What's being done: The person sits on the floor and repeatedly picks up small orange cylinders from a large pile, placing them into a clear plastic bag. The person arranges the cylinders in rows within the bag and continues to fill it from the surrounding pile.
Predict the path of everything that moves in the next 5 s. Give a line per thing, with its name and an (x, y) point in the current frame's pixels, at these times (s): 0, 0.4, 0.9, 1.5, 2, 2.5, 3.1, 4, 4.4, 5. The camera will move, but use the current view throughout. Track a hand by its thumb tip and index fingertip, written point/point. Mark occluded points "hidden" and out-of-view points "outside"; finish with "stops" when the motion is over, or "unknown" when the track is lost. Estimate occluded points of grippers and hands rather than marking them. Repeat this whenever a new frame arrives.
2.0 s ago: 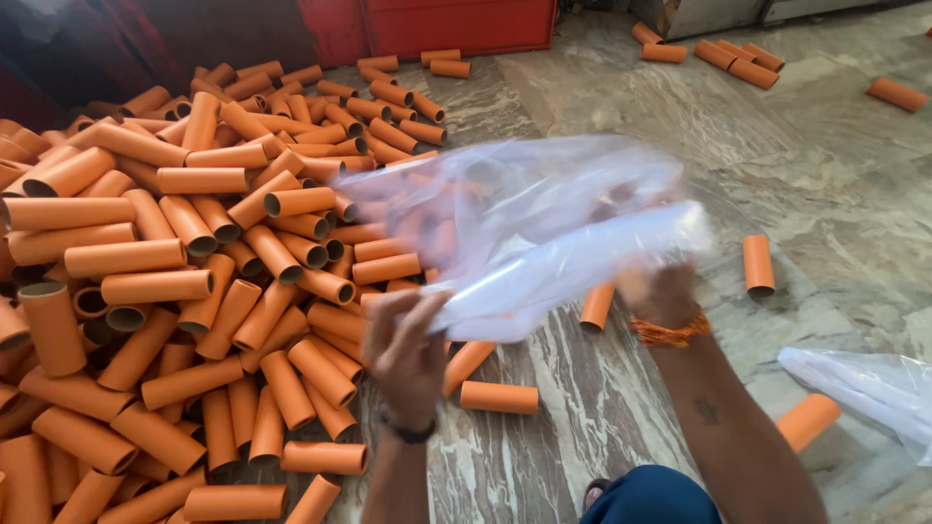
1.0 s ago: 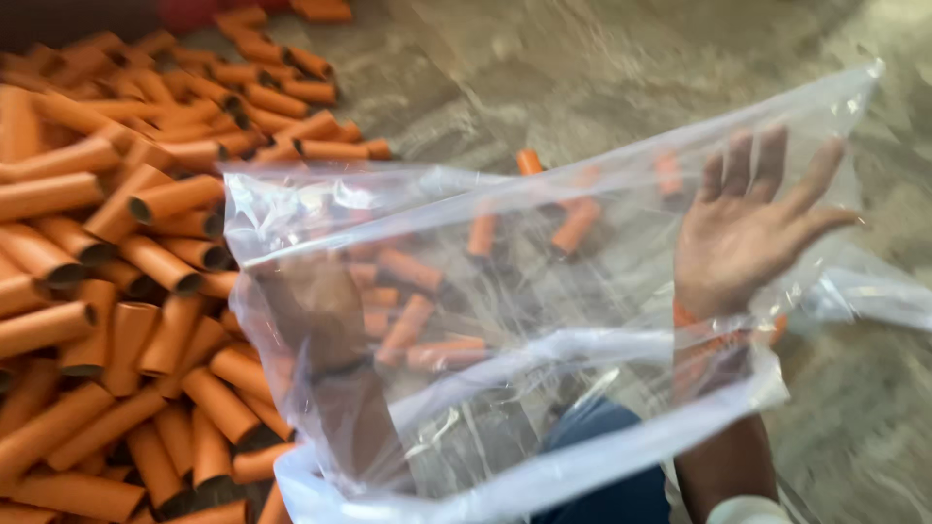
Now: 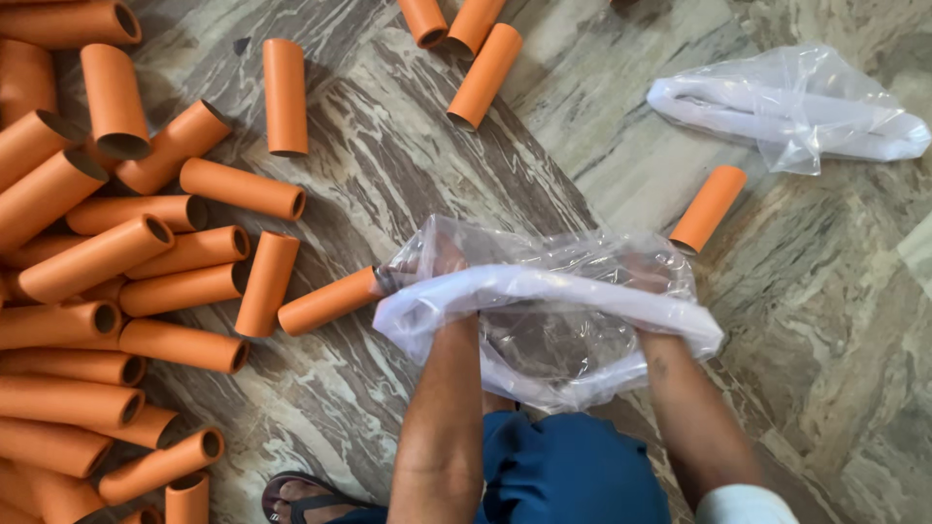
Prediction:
clear plastic bag with rolled rim: (546, 313) (547, 312) (526, 264) (478, 295) stops
bunch of orange tubes: (329, 301) (329, 301) (329, 301) (329, 301) (329, 393) outside outside outside outside outside
bunch of orange tubes: (708, 208) (708, 208) (708, 208) (687, 188) (664, 156) (259, 393) (268, 413) (189, 426) (152, 409) (143, 446)
left hand: (460, 234)/(456, 233) (509, 286)/(489, 265) (511, 289)/(512, 268) (397, 297)/(345, 280) (370, 394)/(363, 383) outside outside outside outside outside
right hand: (609, 272)/(630, 258) (519, 289)/(515, 283) (534, 245)/(546, 232) (645, 246)/(658, 195) (617, 229)/(611, 197) (259, 435)/(237, 431) (248, 479)/(249, 479) (160, 501)/(158, 479) (153, 474)/(151, 445) (135, 509)/(128, 481)

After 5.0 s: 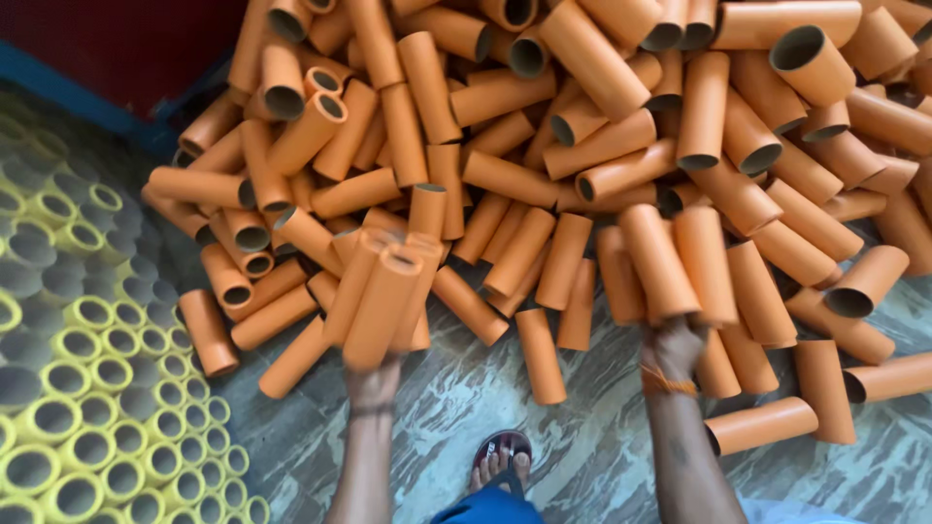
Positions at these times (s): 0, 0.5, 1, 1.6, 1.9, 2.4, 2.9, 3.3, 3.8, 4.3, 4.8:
clear plastic bag with rolled rim: (808, 512) (808, 512) (808, 512) (808, 512) (808, 512) (808, 512) (808, 512) (808, 512) outside outside outside
bunch of orange tubes: (382, 295) (419, 338) (477, 364) outside outside outside outside outside stops
bunch of orange tubes: (667, 266) (667, 436) (813, 483) outside outside outside outside outside stops
left hand: (365, 340)/(366, 318) (409, 319)/(405, 305) (463, 333)/(469, 315) outside outside outside outside outside (833, 466)/(843, 440) (863, 477)/(832, 451) (891, 515)/(906, 489)
right hand: (672, 297)/(684, 283) (692, 469)/(696, 446) (792, 519)/(793, 490) outside outside outside outside outside outside outside outside

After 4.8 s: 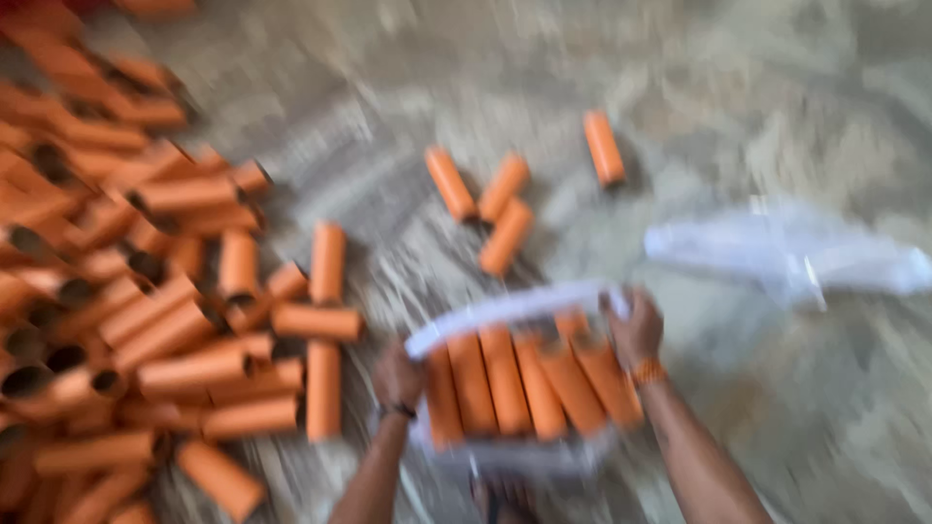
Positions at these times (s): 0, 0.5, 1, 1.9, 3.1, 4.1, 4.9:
clear plastic bag with rolled rim: (517, 381) (508, 360) (528, 357) (469, 371) (475, 358) (514, 366) (458, 364)
bunch of orange tubes: (577, 381) (577, 381) (577, 381) (527, 350) (524, 370) (524, 370) (529, 360)
left hand: (424, 355)/(407, 337) (415, 402)/(389, 385) (364, 373)/(360, 352) (572, 387)/(582, 364) (376, 336)/(326, 334) (348, 381)/(353, 379) (309, 371)/(307, 357)
right hand: (599, 302)/(621, 297) (609, 393)/(640, 365) (716, 351)/(726, 342) (596, 341)/(601, 320) (613, 339)/(609, 320) (662, 321)/(686, 265) (539, 382)/(551, 327)

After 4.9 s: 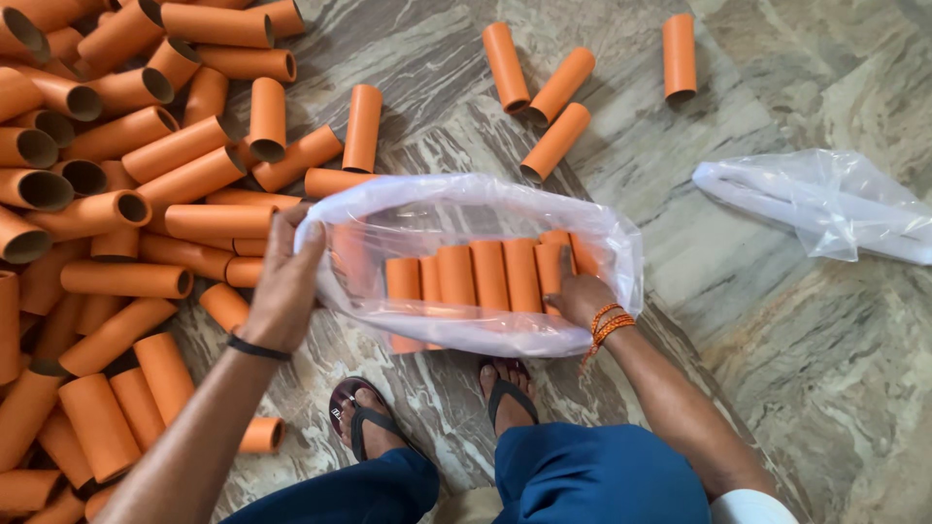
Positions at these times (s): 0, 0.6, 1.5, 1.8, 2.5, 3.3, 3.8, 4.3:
clear plastic bag with rolled rim: (473, 266) (498, 287) (526, 289) (512, 270) stops
bunch of orange tubes: (546, 274) (541, 280) (566, 289) (562, 321) hidden hidden hidden hidden
bunch of orange tubes: hidden hidden hidden hidden (289, 424) outside (181, 410) (202, 443)
bunch of orange tubes: hidden hidden hidden hidden (256, 348) (273, 289) (253, 253) (275, 277)
left hand: (331, 233)/(329, 221) (356, 279)/(350, 265) (383, 237)/(380, 226) (326, 313)/(286, 274) (314, 450)/(270, 434) outside (163, 467)/(166, 459) (173, 500)/(175, 483)
right hand: (551, 298)/(574, 247) (552, 283)/(562, 237) (556, 298)/(570, 249) (494, 267)/(505, 247) (325, 366)/(268, 347) (318, 273)/(314, 265) (279, 253)/(281, 237) (290, 274)/(295, 259)

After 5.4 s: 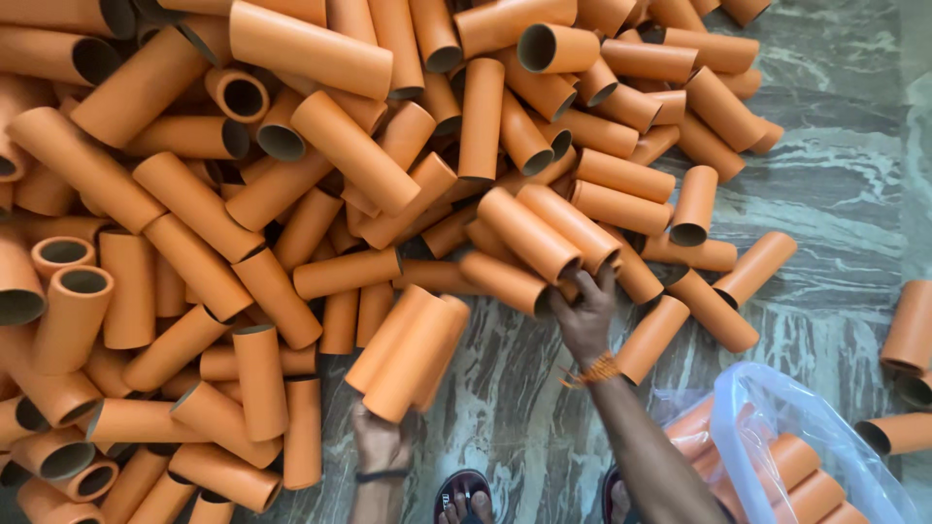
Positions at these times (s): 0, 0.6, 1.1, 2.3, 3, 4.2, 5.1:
clear plastic bag with rolled rim: (786, 451) (786, 451) (786, 451) (790, 508) (801, 498) outside outside
bunch of orange tubes: (408, 352) (534, 482) outside outside stops
bunch of orange tubes: (536, 247) (743, 482) outside outside outside outside outside
left hand: (385, 386)/(389, 373) (481, 452)/(492, 429) outside (810, 402)/(768, 366) (838, 403)/(797, 374) (828, 461)/(822, 420) outside
right hand: (550, 295)/(563, 270) (723, 466)/(712, 433) outside outside outside outside outside

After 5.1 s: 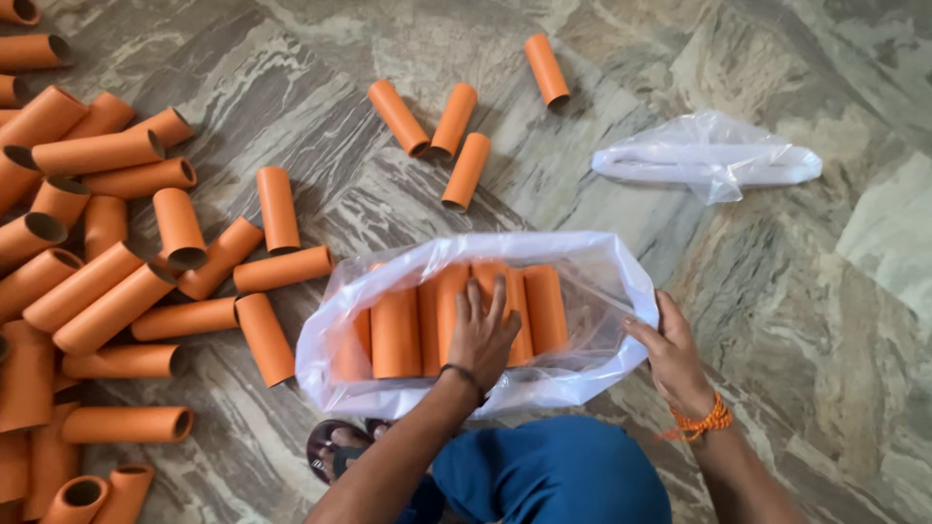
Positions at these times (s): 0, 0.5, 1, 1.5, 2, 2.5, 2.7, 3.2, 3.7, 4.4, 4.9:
clear plastic bag with rolled rim: (473, 323) (487, 325) (475, 335) (469, 335) (440, 353) (444, 238) stops
bunch of orange tubes: (408, 327) (411, 328) (388, 330) (388, 330) (388, 330) hidden hidden hidden hidden hidden hidden
left hand: (513, 335)/(517, 311) (470, 339)/(492, 308) (582, 348)/(590, 317) (436, 332)/(426, 298) (264, 377)/(257, 364) outside outside outside outside outside outside
right hand: (629, 314)/(633, 284) (637, 310)/(638, 284) (629, 305)/(630, 281) (615, 313)/(649, 280) (392, 373)/(381, 338) (331, 354)/(344, 326) (189, 485)/(156, 464) outside outside outside outside

